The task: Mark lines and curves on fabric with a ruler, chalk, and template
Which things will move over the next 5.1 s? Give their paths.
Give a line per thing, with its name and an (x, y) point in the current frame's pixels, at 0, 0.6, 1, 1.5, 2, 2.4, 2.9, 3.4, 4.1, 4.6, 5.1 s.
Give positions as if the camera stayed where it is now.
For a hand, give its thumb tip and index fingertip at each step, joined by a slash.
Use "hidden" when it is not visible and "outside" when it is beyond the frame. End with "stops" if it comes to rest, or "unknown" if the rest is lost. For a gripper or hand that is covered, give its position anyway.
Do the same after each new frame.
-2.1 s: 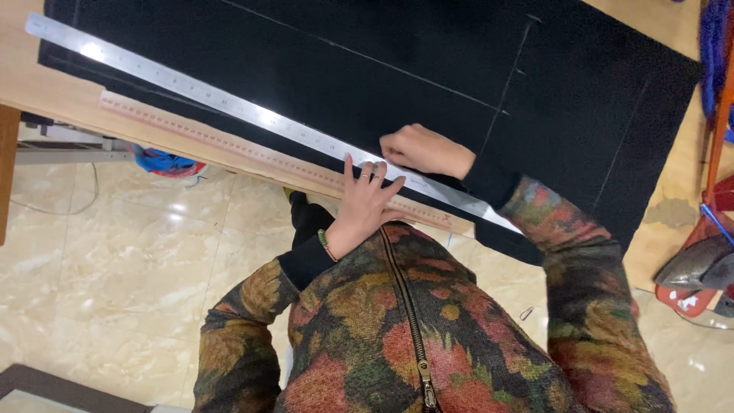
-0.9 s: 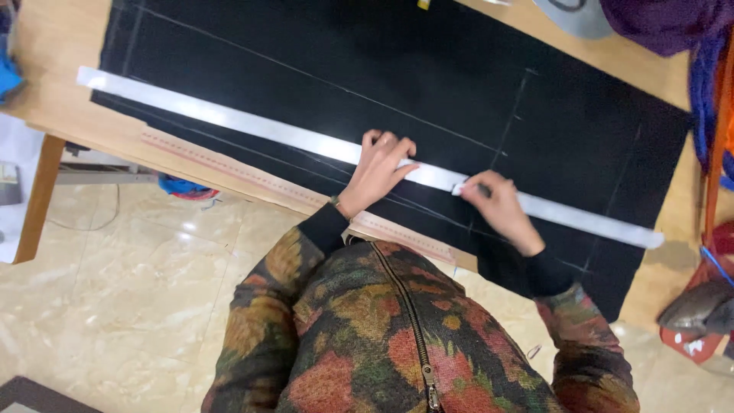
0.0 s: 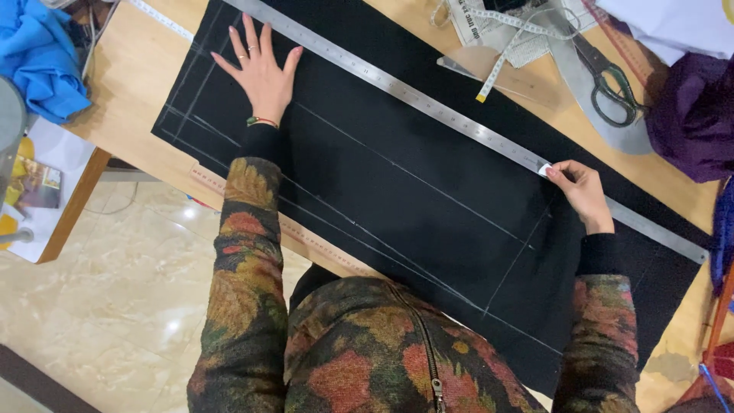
long steel ruler: (445, 115) (457, 119) (460, 120) (458, 117) (454, 113) (428, 98) (404, 83) (390, 78) (436, 105) (452, 111) (470, 118)
white tailor's chalk: (545, 170) (588, 191) (578, 202) (582, 189) (580, 191) (429, 89) outside (313, 19) (386, 57) (527, 135) (501, 123)
left hand: (300, 46)/(269, 19) (304, 42)/(272, 18) (300, 42)/(273, 17) (298, 41)/(273, 15) (299, 41)/(271, 13) (305, 45)/(268, 11) (306, 50)/(284, 14) (309, 63)/(291, 16) (428, 127)/(412, 88) (437, 130)/(419, 97) (531, 187)/(524, 148)
right hand: (546, 168)/(545, 171) (590, 190)/(591, 195) (584, 205)/(581, 205) (589, 191)/(585, 193) (584, 192)/(581, 197) (433, 87)/(434, 84) outside (314, 16)/(319, 22) (387, 54)/(385, 55) (526, 127)/(526, 133) (503, 120)/(502, 125)

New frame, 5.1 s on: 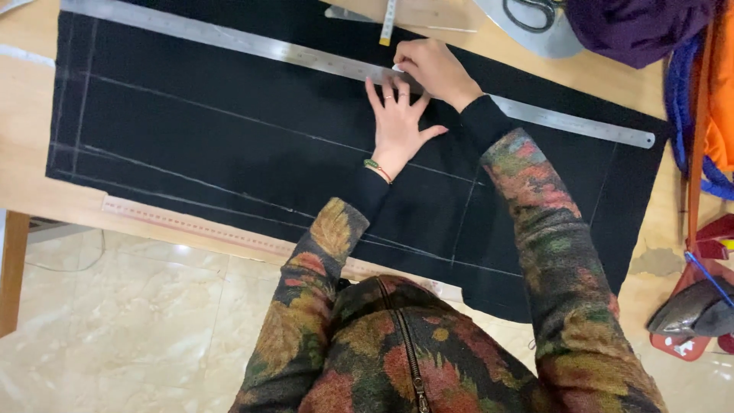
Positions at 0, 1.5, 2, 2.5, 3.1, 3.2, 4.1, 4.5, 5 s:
long steel ruler: (361, 71) (399, 32) (482, 18) (475, 41) stops
clear plastic ruler: (278, 248) (278, 248) (267, 246) (267, 240) (281, 243) (279, 250) (574, 227) (635, 208) (531, 268)
white tailor's chalk: (398, 67) (525, 72) (529, 33) (510, 92) (461, 286) (454, 295) (555, 342) (588, 332) (539, 350)
left hand: (449, 125)/(430, 86) (416, 125)/(406, 93) (346, 276)/(329, 248) (330, 275)/(317, 263) (315, 273)/(301, 256) (316, 277)/(304, 261) (677, 241)/(667, 235) outside/(726, 221) (572, 254)/(587, 228)
right hand: (398, 62)/(399, 68) (527, 72)/(528, 71) (533, 28)/(537, 37) (519, 93)/(522, 94) (466, 287)/(467, 286) (458, 296)/(459, 295) (562, 341)/(556, 343) (595, 335)/(590, 337) (541, 348)/(536, 348)

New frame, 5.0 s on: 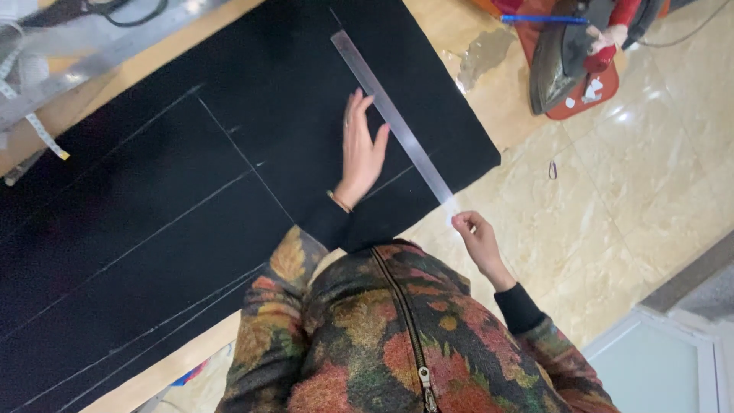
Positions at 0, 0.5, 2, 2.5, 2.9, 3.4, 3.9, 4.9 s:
clear plastic ruler: (415, 151) (418, 149) (417, 166) (412, 161) (352, 151) (265, 120) (265, 121) (259, 124)
white tailor's chalk: (455, 220) (463, 229) (352, 55) (403, 68) (418, 151) (369, 59) (374, 58) (234, 131)
left hand: (386, 127)/(366, 99) (402, 131)/(385, 96) (404, 126)/(360, 67) (412, 147)/(400, 97) (367, 172)/(349, 138) (239, 152)/(216, 146) (236, 153)/(218, 150) (314, 150)/(277, 127)
right hand: (453, 218)/(453, 220) (459, 226)/(461, 228) (350, 45)/(352, 48) (404, 65)/(406, 63) (414, 145)/(413, 145) (371, 58)/(373, 51) (371, 54)/(375, 49) (232, 128)/(242, 129)

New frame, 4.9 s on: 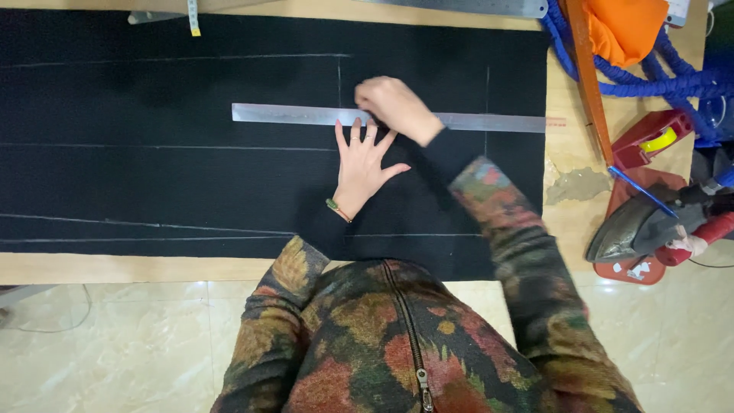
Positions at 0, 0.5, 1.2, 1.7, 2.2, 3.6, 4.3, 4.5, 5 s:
clear plastic ruler: (396, 118) (404, 117) (364, 186) (116, 97) (167, 94) (176, 92) (189, 116) (207, 157) (218, 163)
white tailor's chalk: (359, 104) (566, 122) (446, 222) (253, 230) (380, 167) (390, 113) (393, 180) (417, 182) (402, 44)
left hand: (411, 164)/(395, 126) (406, 154)/(398, 121) (353, 184)/(347, 176) (70, 72)/(105, 65) (225, 80)/(206, 90) (267, 91)/(241, 88) (261, 116)/(236, 113) (269, 162)/(248, 154) (294, 233)/(287, 227)
right hand: (359, 102)/(366, 108) (561, 125)/(562, 119) (445, 225)/(450, 225) (258, 230)/(261, 225) (381, 168)/(384, 164) (395, 111)/(394, 106) (395, 181)/(394, 171) (417, 181)/(418, 177) (401, 39)/(407, 42)

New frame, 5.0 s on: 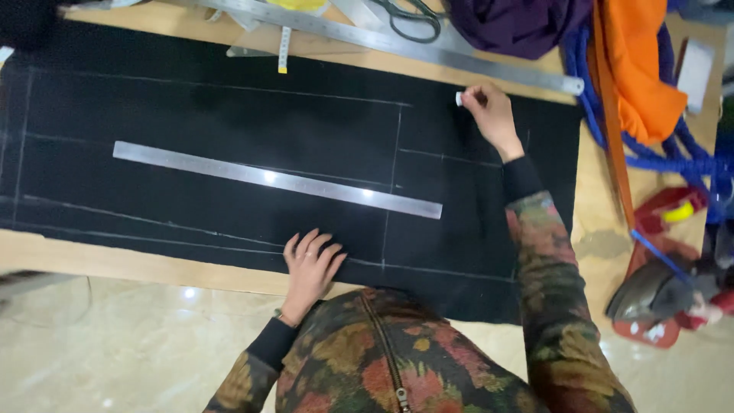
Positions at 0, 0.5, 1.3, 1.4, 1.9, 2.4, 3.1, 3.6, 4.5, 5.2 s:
white tailor's chalk: (460, 99) (442, 59) (471, 32) (474, 22) (458, 26) (503, 34) (588, 88) (580, 119) (556, 213) (521, 143)
white French curve template: (419, 32) (419, 32) (419, 32) (419, 32) (429, 30) (461, 40) (528, 82) (509, 129) (462, 246) (484, 148)
left hand: (344, 254)/(339, 247) (335, 249)/(329, 244) (333, 250)/(327, 244) (333, 250)/(328, 245) (334, 252)/(328, 247) (337, 258)/(331, 253) (339, 265)/(333, 262) (339, 257)/(338, 251) (443, 217)/(443, 203) (448, 185)/(445, 159)
right hand: (460, 95)/(464, 97) (445, 52)/(449, 56) (471, 28)/(474, 34) (473, 17)/(475, 30) (459, 22)/(471, 30) (510, 34)/(508, 32) (594, 84)/(587, 68) unknown

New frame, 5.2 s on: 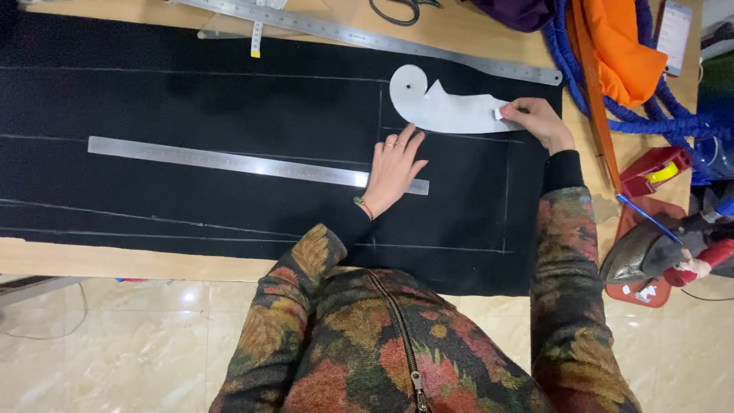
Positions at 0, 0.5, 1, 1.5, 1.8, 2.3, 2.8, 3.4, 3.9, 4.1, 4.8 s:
white tailor's chalk: (499, 114) (492, 108) (489, 94) (489, 88) (486, 98) (456, 134) (444, 129) (380, 93) (398, 108) (406, 114) (431, 135)
white French curve template: (456, 112) (451, 111) (450, 109) (448, 105) (448, 105) (448, 104) (443, 101) (449, 103) stops
left hand: (429, 159)/(423, 133) (422, 152)/(408, 121) (418, 153)/(406, 122) (418, 153)/(405, 123) (418, 153)/(405, 125) (418, 153)/(404, 126) (411, 143)/(401, 123) (417, 99)/(417, 108) (426, 88)/(427, 101) (422, 89)/(426, 100) (416, 104)/(421, 96)
right hand: (498, 107)/(503, 112) (492, 103)/(496, 106) (489, 90)/(493, 96) (491, 83)/(494, 88) (488, 96)/(492, 99) (460, 130)/(464, 133) (448, 126)/(450, 129) (390, 134)/(387, 132) (402, 138)/(399, 141) (399, 137)/(397, 142) (440, 136)/(441, 144)

